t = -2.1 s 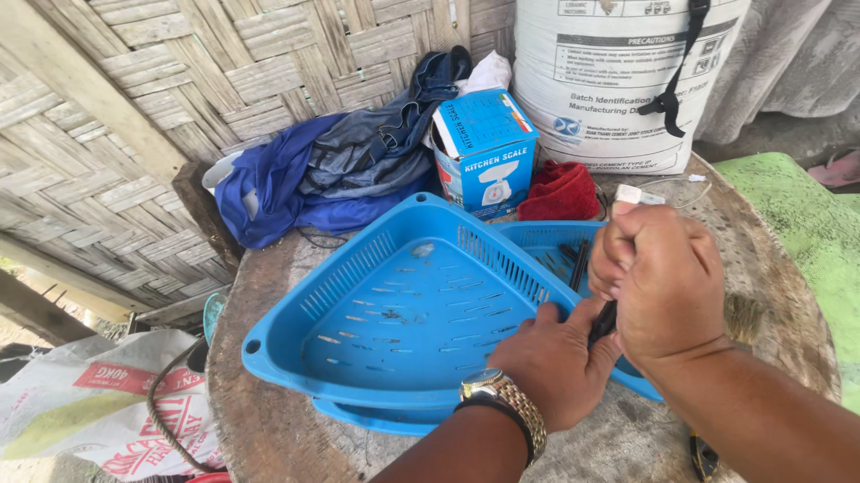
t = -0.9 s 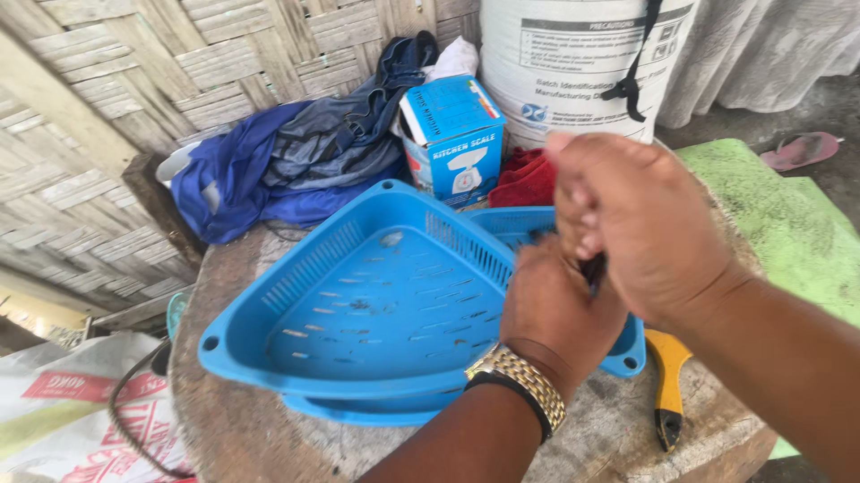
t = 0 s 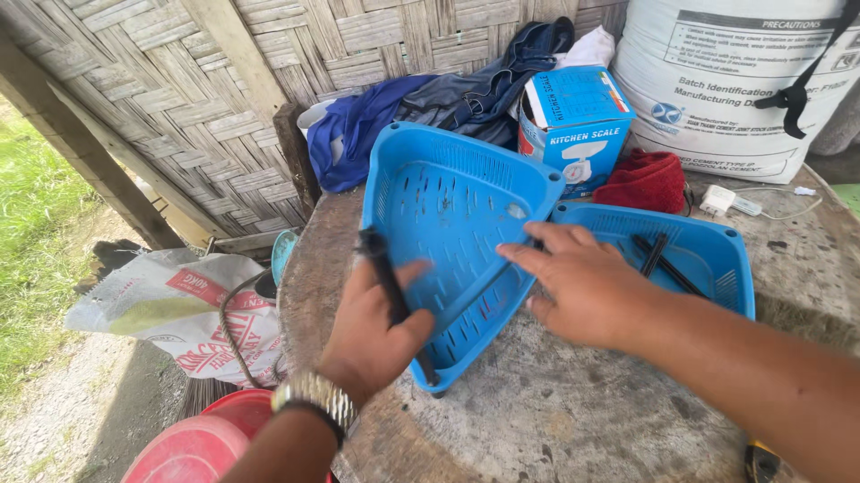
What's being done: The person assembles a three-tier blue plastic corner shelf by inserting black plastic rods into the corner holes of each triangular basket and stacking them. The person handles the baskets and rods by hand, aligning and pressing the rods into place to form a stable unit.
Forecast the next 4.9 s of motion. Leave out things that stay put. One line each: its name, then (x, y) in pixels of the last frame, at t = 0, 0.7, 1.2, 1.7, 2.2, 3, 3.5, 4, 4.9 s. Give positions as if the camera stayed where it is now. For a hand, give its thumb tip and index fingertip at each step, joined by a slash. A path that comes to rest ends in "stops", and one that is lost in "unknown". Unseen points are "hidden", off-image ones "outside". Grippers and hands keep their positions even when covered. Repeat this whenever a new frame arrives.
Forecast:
blue triangular basket: (450, 235) (437, 230) (442, 245) (408, 255) (410, 244) (418, 241) (411, 239) (411, 235) (412, 256)
blue triangular basket: (477, 329) (418, 350) (508, 312) hidden hidden hidden hidden hidden (367, 361)
black plastic rod: (387, 279) (374, 290) (257, 332) (231, 375) (283, 371) (217, 358) (221, 356) (225, 355) (260, 342)
black plastic rod: (672, 268) (672, 268) (672, 268) (672, 268) (672, 268) (672, 268) (652, 246) (660, 269) (571, 174)
kitchen knife: (642, 296) (642, 296) (612, 249) (594, 254) (588, 236) (774, 301) (734, 306) stops
left hand: (425, 316)/(415, 266) (544, 268)/(534, 258) (483, 317)/(460, 290) (580, 253)/(557, 232) (575, 250)/(559, 241) (584, 248)/(560, 238) (586, 243)/(562, 245) (598, 240)/(571, 230) (552, 280)/(521, 264)
right hand: (537, 309)/(501, 248) (553, 270)/(514, 217) (632, 299)/(630, 285) (639, 329)/(633, 313) (611, 324)/(622, 326) (780, 363)/(782, 366) (676, 298)/(673, 287) (639, 327)/(660, 302) (568, 148)/(590, 146)

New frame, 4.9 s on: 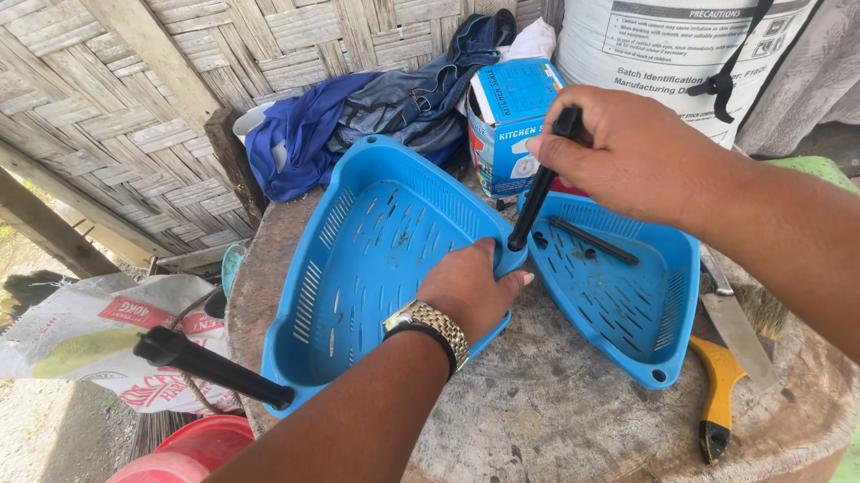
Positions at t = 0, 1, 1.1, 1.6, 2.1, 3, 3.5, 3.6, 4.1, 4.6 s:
blue triangular basket: (379, 262) (372, 270) (371, 273) (373, 268) (384, 269) (385, 265) (386, 261) (384, 262) (350, 255) (393, 229)
blue triangular basket: (494, 329) (494, 329) (494, 329) (494, 329) (494, 329) (494, 329) (494, 329) (494, 329) (335, 360) (439, 314)
black plastic rod: (215, 366) (185, 362) (179, 368) (189, 360) (195, 359) (186, 343) (194, 342) (190, 342) (139, 275) (188, 159)
black plastic rod: (540, 181) (515, 243) (508, 244) (486, 238) (522, 256) (532, 213) (522, 233) (528, 231) (456, 253) (355, 271)
left hand: (524, 281)/(492, 265) (547, 277)/(521, 238) (546, 274)/(520, 248) (549, 280)/(530, 245) (547, 280)/(525, 242) (527, 310)/(474, 240) (525, 302)/(485, 249) (524, 305)/(486, 250) (493, 261)/(476, 242) (400, 298)/(416, 294)
right hand: (535, 147)/(557, 144) (513, 131)/(528, 196) (506, 138)/(534, 203) (533, 133)/(541, 203) (560, 126)/(532, 199) (540, 29)/(501, 119) (445, 138)/(466, 162) (432, 114)/(442, 160) (498, 188)/(486, 207) (527, 257)/(487, 217)

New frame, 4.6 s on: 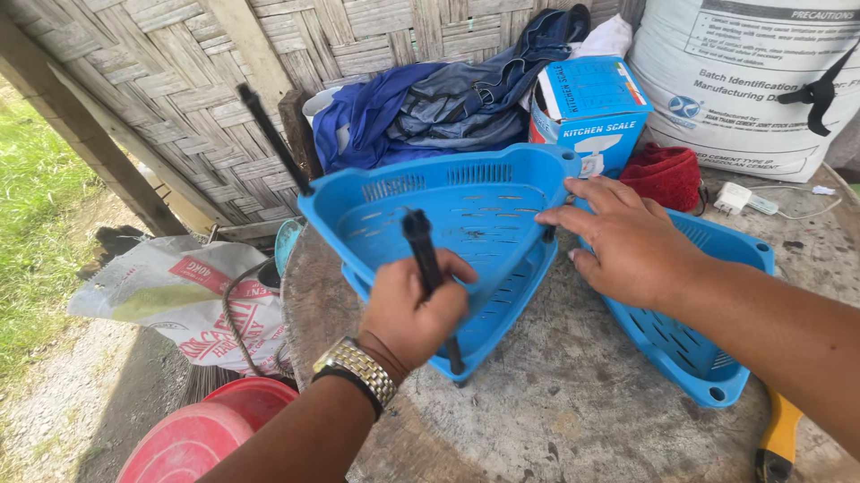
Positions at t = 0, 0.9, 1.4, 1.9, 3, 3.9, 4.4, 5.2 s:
blue triangular basket: (450, 221) (458, 220) (447, 217) (459, 213) (453, 205) (479, 218) stops
blue triangular basket: (490, 309) (484, 313) (497, 321) (436, 306) stops
black plastic rod: (275, 140) (358, 83) (404, 67) (460, 70) stops
black plastic rod: (425, 255) (332, 236) (304, 204) (335, 192) stops
black plastic rod: (653, 237) (653, 237) (653, 237) (653, 237) (634, 272) (803, 165) (697, 230) (640, 235)
left hand: (455, 289)/(470, 286) (385, 249)/(323, 280) (438, 250)/(347, 250) (595, 303)/(554, 251) (578, 301)/(536, 239) (616, 330)/(560, 286) (620, 334)/(569, 290) (620, 333)/(571, 291)
right hand: (583, 262)/(544, 218) (553, 251)/(552, 207) (559, 276)/(556, 252) (607, 253)/(592, 258) (644, 347)/(638, 326) (828, 109)/(822, 94) (696, 147)/(677, 150) (670, 134)/(657, 203)

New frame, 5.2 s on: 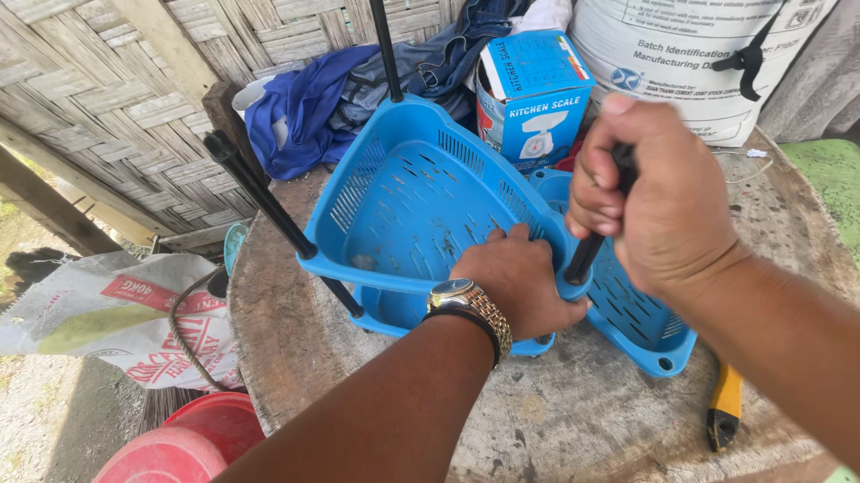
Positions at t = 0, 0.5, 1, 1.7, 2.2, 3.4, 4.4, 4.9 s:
blue triangular basket: (430, 208) (425, 206) (427, 209) (423, 207) (417, 208) (429, 223) (515, 283) (540, 285)
blue triangular basket: (399, 311) (399, 311) (399, 311) (399, 311) (390, 312) (476, 300) (518, 355) (524, 378)
blue triangular basket: (632, 302) (632, 302) (632, 302) (634, 259) (630, 261) (614, 193) (598, 116) (592, 73)
black plastic rod: (386, 47) (386, 47) (386, 47) (386, 47) (409, 24) (602, 5) (755, 93) hidden
black plastic rod: (261, 195) (261, 195) (261, 195) (261, 195) (240, 170) (348, 65) hidden hidden
black plastic rod: (601, 215) (608, 196) (616, 199) (585, 247) (553, 251) (347, 238) (329, 224) (303, 250)
left hand: (585, 311)/(535, 272) (585, 311)/(542, 271) (604, 286)/(547, 273) (584, 304)/(530, 324) (557, 296)/(535, 278) (401, 262)/(323, 268) (373, 202)/(363, 187) (224, 95)/(310, 129)
right hand: (623, 99)/(614, 175) (555, 176)/(584, 226) (564, 190)/(586, 228) (664, 327)/(667, 327) (697, 318)/(691, 321) (795, 262)/(829, 225) outside outside

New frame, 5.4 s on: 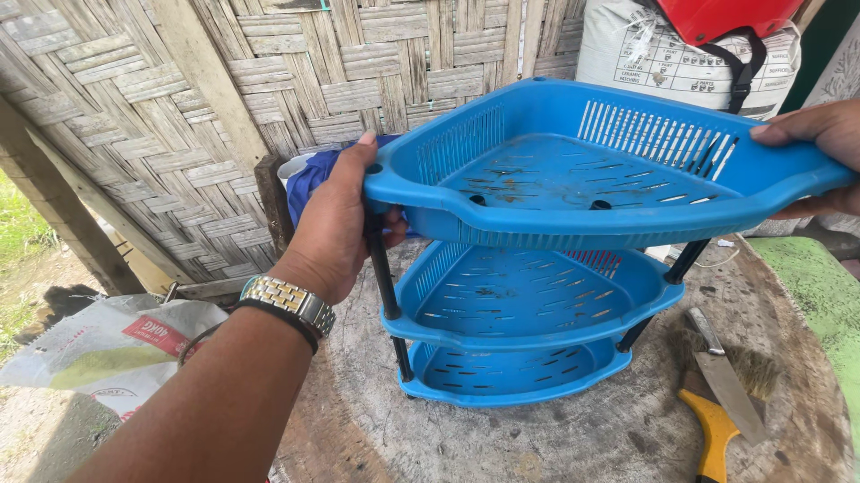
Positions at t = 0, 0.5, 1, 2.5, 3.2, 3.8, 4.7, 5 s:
blue triangular basket: (524, 293) (524, 293) (524, 293) (524, 293) (524, 293) (524, 293) (527, 341) (511, 311)
blue triangular basket: (511, 373) (511, 373) (511, 373) (511, 373) (511, 373) (511, 373) (498, 390) (489, 384)
blue triangular basket: (578, 172) (569, 173) (555, 171) (556, 157) (562, 172) (559, 181) (556, 178) (551, 187)
black plastic rod: (687, 260) (687, 260) (687, 260) (687, 260) (687, 260) (687, 260) (563, 353) (612, 360)
black plastic rod: (380, 262) (388, 265) (387, 269) (373, 245) (373, 245) (373, 245) (420, 175) (401, 199)
left hand: (364, 138)/(385, 186) (376, 148)/(392, 182) (369, 152)/(390, 184) (403, 147)/(380, 190) (409, 131)/(372, 187) (427, 110)/(375, 122) (510, 214)/(493, 250) (363, 134)/(381, 146)
right hand: (752, 134)/(744, 151) (728, 141)/(730, 146) (714, 103)/(702, 139) (714, 119)/(702, 200) (694, 108)/(719, 122) (680, 165)/(702, 143) (627, 197)/(641, 170) (636, 199)/(621, 147)

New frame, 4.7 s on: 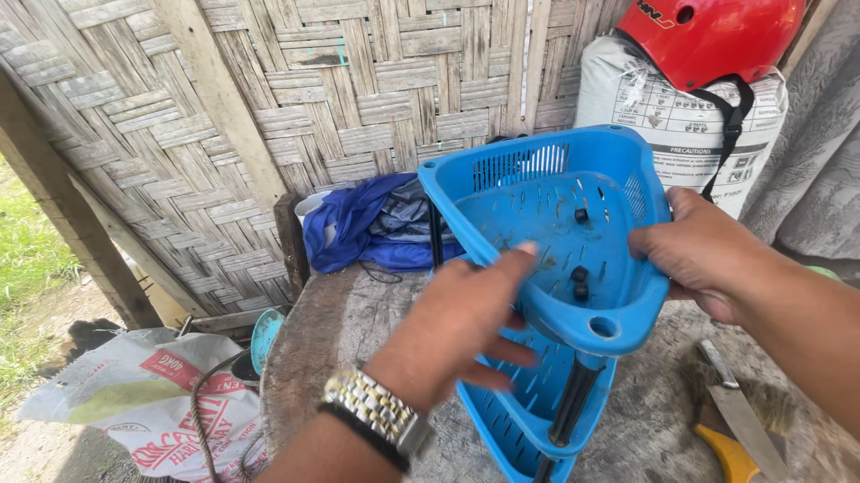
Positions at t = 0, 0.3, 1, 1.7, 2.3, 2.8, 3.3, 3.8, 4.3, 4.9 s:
blue triangular basket: (537, 386) (520, 356) (526, 367) stops
blue triangular basket: (558, 228) (553, 235) (561, 243) (562, 250) (556, 254) (536, 245) stops
black plastic rod: (574, 400) (621, 406) (659, 408) stops
black plastic rod: (435, 235) (418, 257) (405, 283) stops
small black cap: (580, 290) (580, 290) (580, 290) (580, 290) (505, 217) (461, 191) (388, 204) (392, 209) (392, 208) hidden
left hand: (516, 262)/(499, 294) (374, 185)/(390, 195) (446, 160)/(424, 156) (440, 160)/(400, 164) (494, 221)/(491, 178) (482, 204)/(477, 186) (398, 205)/(415, 194) (398, 208)/(409, 202) (401, 209)/(405, 208) (455, 158)/(430, 194)
right hand: (626, 242)/(637, 215) (634, 244)/(617, 193) (626, 227)/(626, 178) (614, 236)/(594, 201) (515, 220)/(516, 221) (506, 188)/(500, 207) (497, 248)/(505, 247) (501, 258)/(507, 247) (499, 265)/(506, 249) (498, 270)/(506, 257)

